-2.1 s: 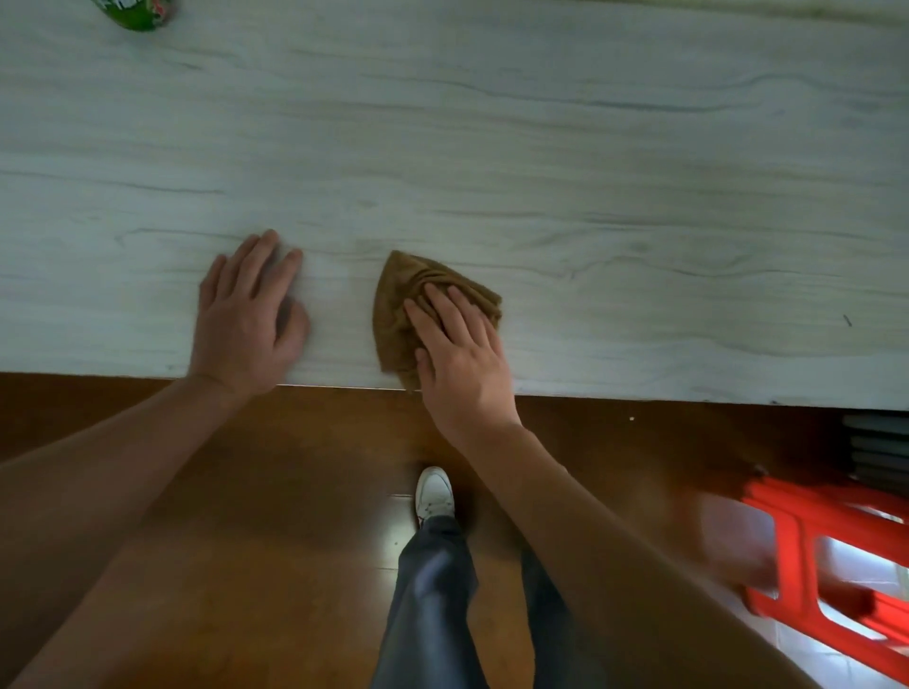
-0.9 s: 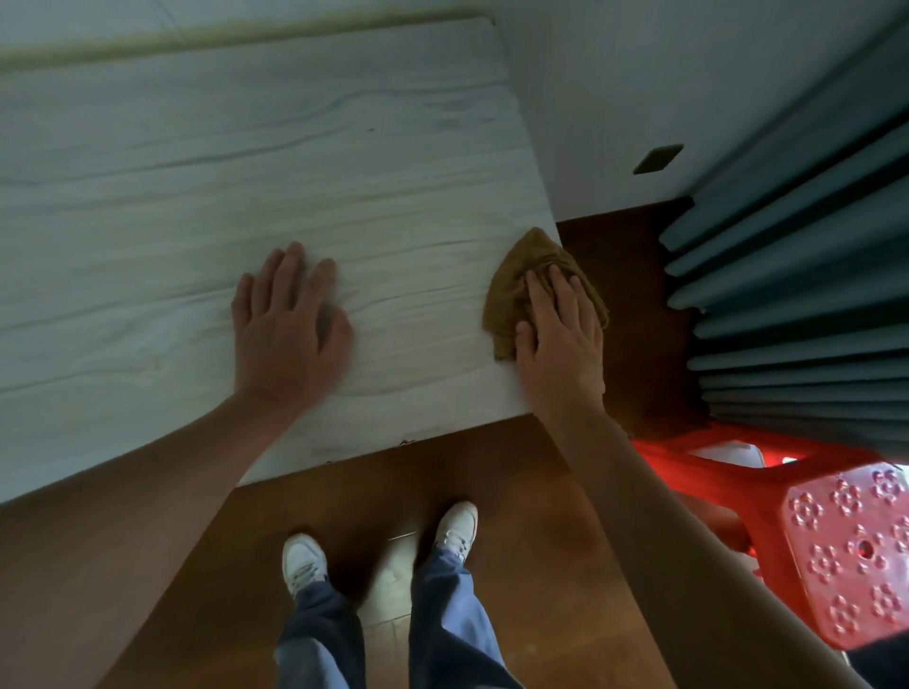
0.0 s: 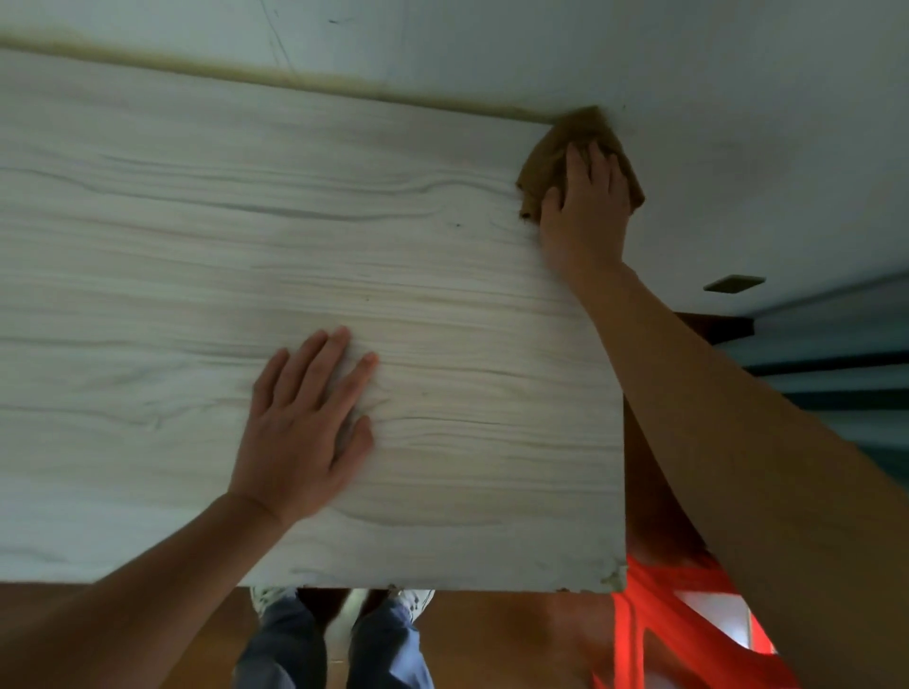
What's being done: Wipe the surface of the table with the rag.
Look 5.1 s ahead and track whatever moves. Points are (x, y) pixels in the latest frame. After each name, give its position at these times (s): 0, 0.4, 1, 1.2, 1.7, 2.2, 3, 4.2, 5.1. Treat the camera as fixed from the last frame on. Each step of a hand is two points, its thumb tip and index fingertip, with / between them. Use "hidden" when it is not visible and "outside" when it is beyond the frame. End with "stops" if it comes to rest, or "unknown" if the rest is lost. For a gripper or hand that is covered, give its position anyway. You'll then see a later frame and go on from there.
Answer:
brown rag: (578, 163) (424, 238) (563, 180) (475, 166) (409, 250) (408, 205) (502, 398) (209, 479) (178, 514)
left hand: (361, 412)/(363, 350) (362, 414)/(363, 351) (363, 413)/(363, 351) (363, 414)/(363, 352) (362, 415)/(359, 353) (363, 413)/(358, 356) (278, 445)/(277, 380) outside outside
right hand: (557, 188)/(577, 148) (443, 275)/(411, 234) (552, 206)/(553, 160) (481, 192)/(459, 149) (432, 280)/(393, 252) (411, 233)/(391, 187) (505, 441)/(488, 388) (175, 525)/(204, 460) (138, 563)/(184, 499)

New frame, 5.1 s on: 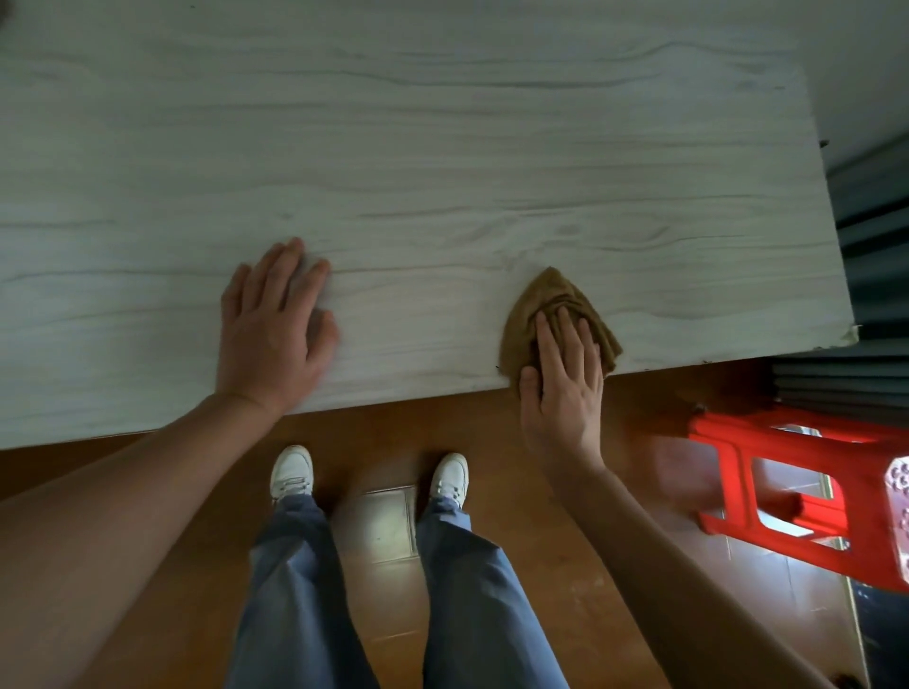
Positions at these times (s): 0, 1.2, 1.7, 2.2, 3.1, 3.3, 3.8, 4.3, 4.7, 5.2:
brown rag: (555, 325) (219, 343) (106, 366) outside outside outside outside outside outside outside
left hand: (324, 314)/(317, 264) outside outside outside outside outside outside outside outside outside
right hand: (534, 366)/(548, 318) (227, 384)/(233, 329) (111, 415)/(119, 353) outside outside outside outside outside outside outside

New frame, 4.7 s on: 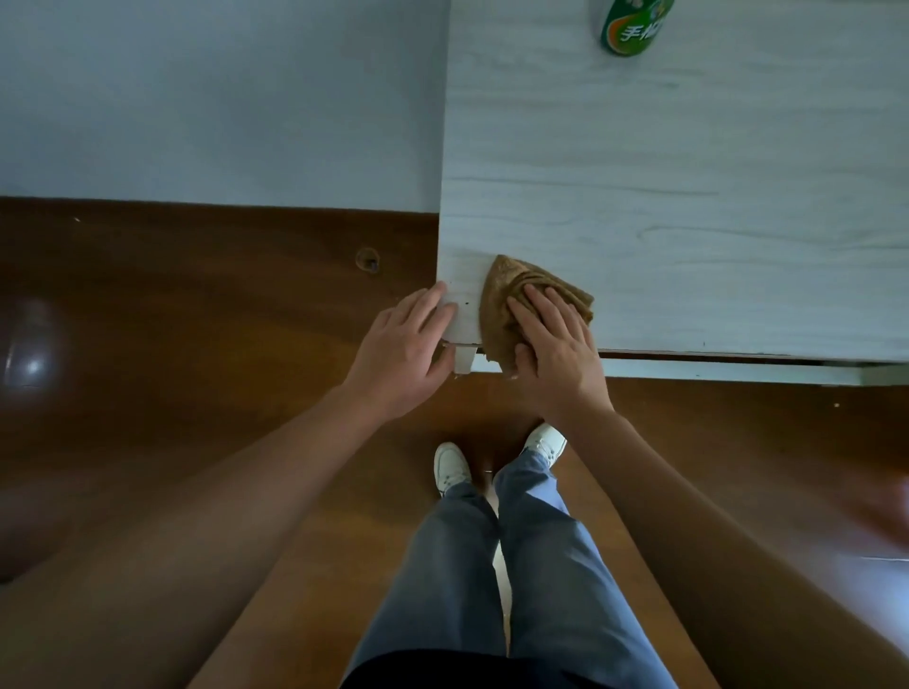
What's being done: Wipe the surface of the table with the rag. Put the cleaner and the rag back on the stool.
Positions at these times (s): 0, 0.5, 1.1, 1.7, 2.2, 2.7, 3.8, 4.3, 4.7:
brown rag: (528, 308) (482, 295) (475, 306) (500, 292) (507, 307) (534, 247) (500, 230) (496, 332) (693, 495)
green and white cleaner spray bottle: (638, 20) (638, 20) (638, 20) (638, 20) (638, 20) outside (708, 257) (733, 470) outside
left hand: (452, 347)/(448, 310) (393, 346)/(388, 321) (429, 335)/(420, 313) (504, 317)/(464, 284) (511, 359)/(502, 317) (525, 266)/(506, 249) (496, 245)/(484, 212) (489, 350)/(485, 317) (681, 495)/(687, 447)
right hand: (523, 339)/(518, 296) (470, 324)/(461, 280) (574, 295)/(564, 271) (623, 232)/(602, 224) (654, 145)/(641, 127) (642, 7)/outside (674, 297)/(717, 250) (672, 507)/(741, 479) outside

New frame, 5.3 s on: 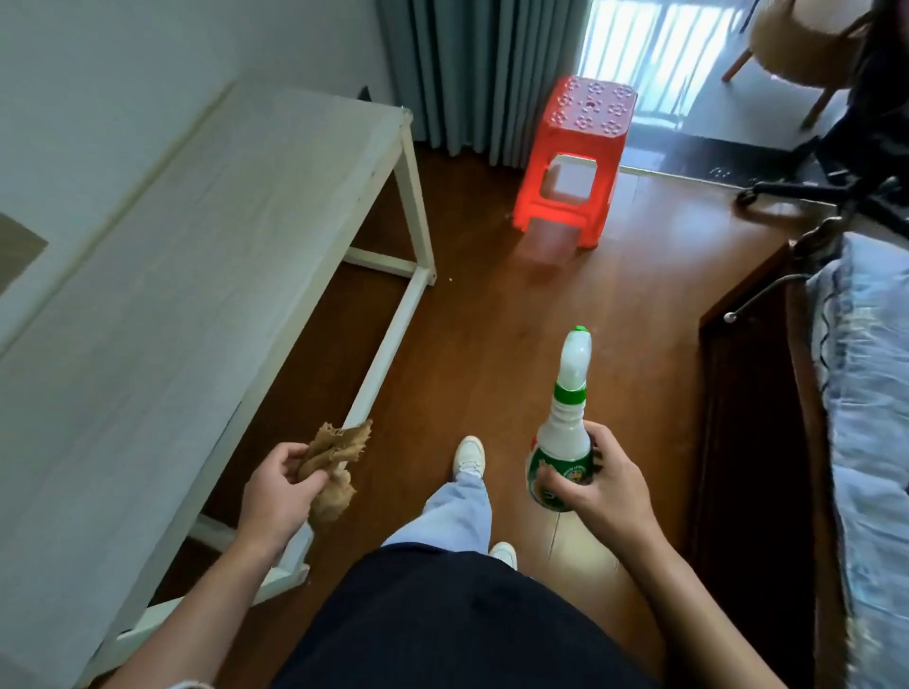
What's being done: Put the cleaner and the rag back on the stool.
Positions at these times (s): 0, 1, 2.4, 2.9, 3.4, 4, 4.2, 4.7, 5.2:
brown rag: (331, 460) (576, 169) outside outside outside (691, 0) (680, 26) (626, 81) (569, 84)
green and white cleaner spray bottle: (565, 429) (763, 188) outside outside outside outside outside (617, 49) (591, 43)
left hand: (331, 470)/(318, 452) (572, 174)/(572, 161) (722, 1)/outside outside outside outside/(684, 4) (685, 23)/(673, 30) (630, 79)/(622, 85) (575, 86)/(565, 87)
right hand: (540, 474)/(562, 433) (721, 223)/(752, 204) outside outside outside outside outside (630, 61)/(615, 63) (604, 55)/(588, 55)

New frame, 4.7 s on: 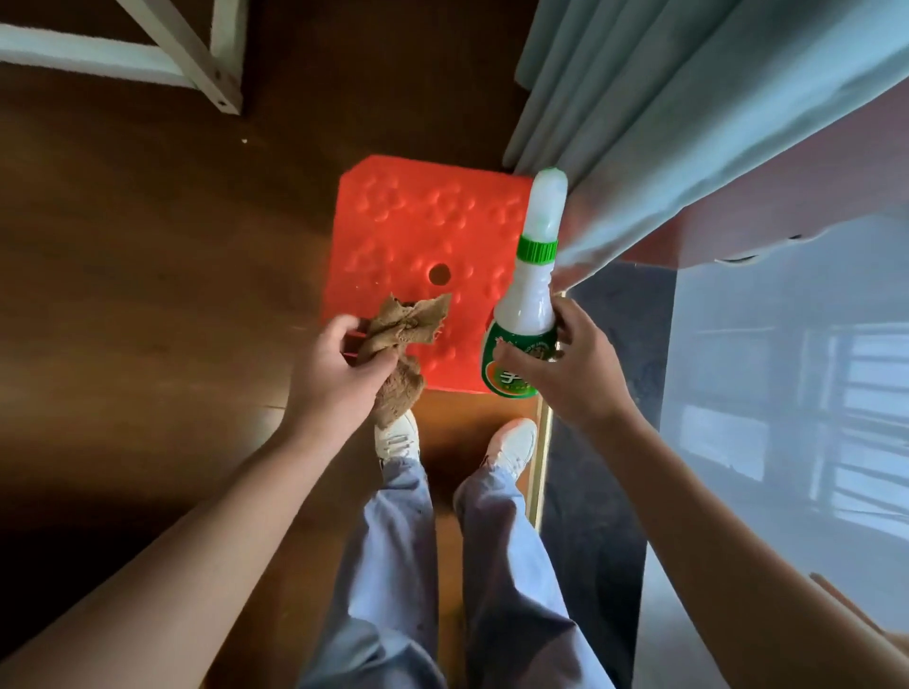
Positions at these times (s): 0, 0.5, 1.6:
brown rag: (402, 342) (396, 178) (430, 203)
green and white cleaner spray bottle: (527, 298) (526, 207) (545, 185)
left hand: (398, 354)/(388, 333) (389, 196)/(374, 166) (434, 254)/(426, 201)
right hand: (498, 350)/(525, 312) (500, 260)/(531, 219) (506, 237)/(553, 184)

